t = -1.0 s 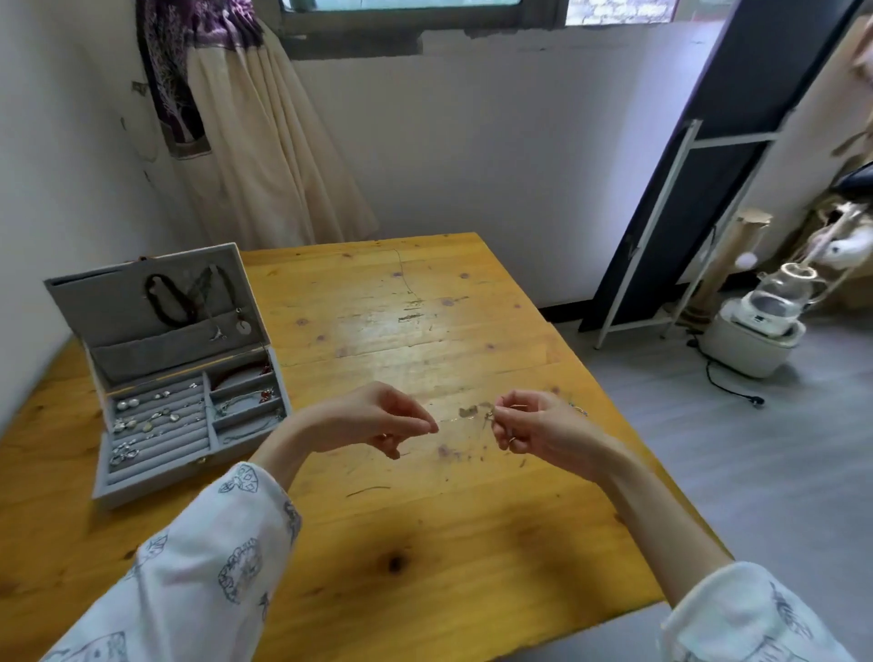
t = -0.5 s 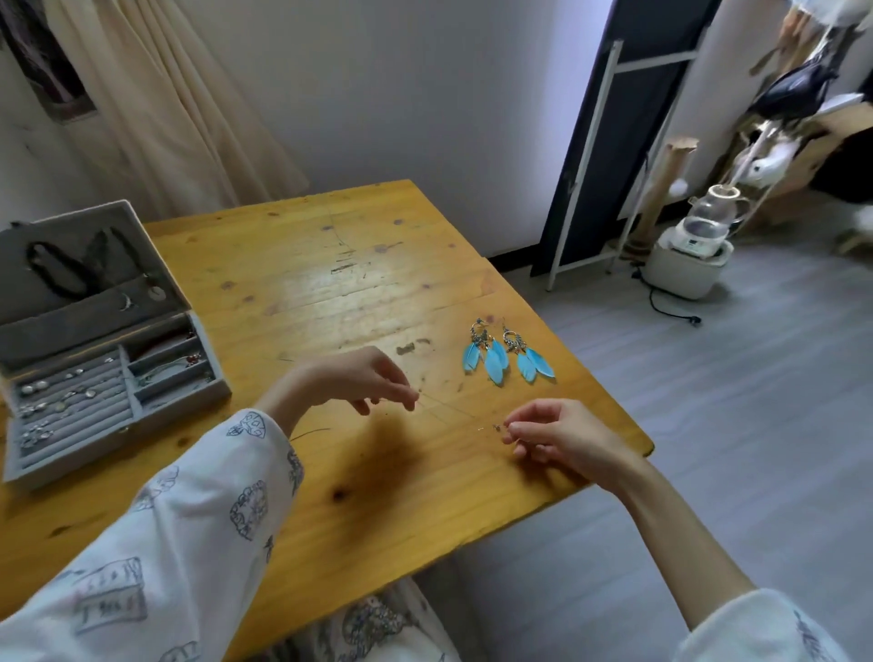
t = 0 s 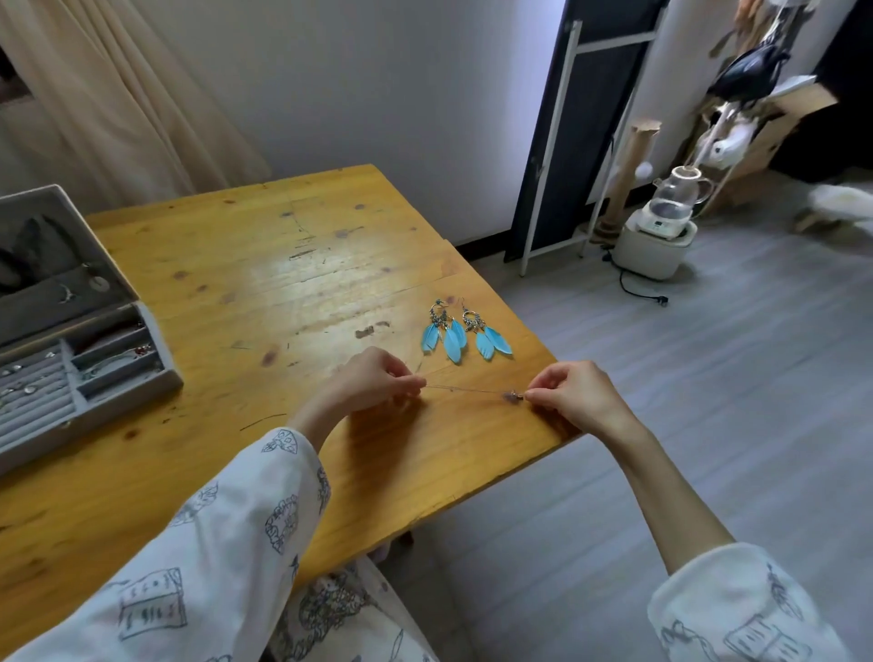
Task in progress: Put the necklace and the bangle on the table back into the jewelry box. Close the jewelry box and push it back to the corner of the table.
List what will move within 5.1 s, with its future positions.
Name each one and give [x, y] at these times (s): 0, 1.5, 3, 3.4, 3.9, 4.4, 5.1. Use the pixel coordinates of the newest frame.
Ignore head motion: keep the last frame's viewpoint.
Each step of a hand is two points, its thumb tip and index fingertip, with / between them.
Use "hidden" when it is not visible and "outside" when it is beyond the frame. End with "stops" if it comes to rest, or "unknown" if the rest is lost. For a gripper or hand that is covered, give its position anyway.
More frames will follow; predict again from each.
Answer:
thin chain necklace with pendant: [471, 390] [517, 378] [517, 378] [517, 378] [517, 378] [517, 378] hidden
gray jewelry box: [68, 341] [68, 341] [48, 357] [75, 373] [60, 376] [67, 375] outside
left hand: [428, 376]/[420, 393] [187, 418]/[196, 390] outside outside outside [72, 436]/[13, 392] outside
right hand: [522, 389]/[524, 392] [282, 368]/[285, 371] [100, 420]/[115, 327] [125, 409]/[157, 321] [126, 403]/[121, 347] [130, 387]/[126, 350] [21, 352]/[21, 343]

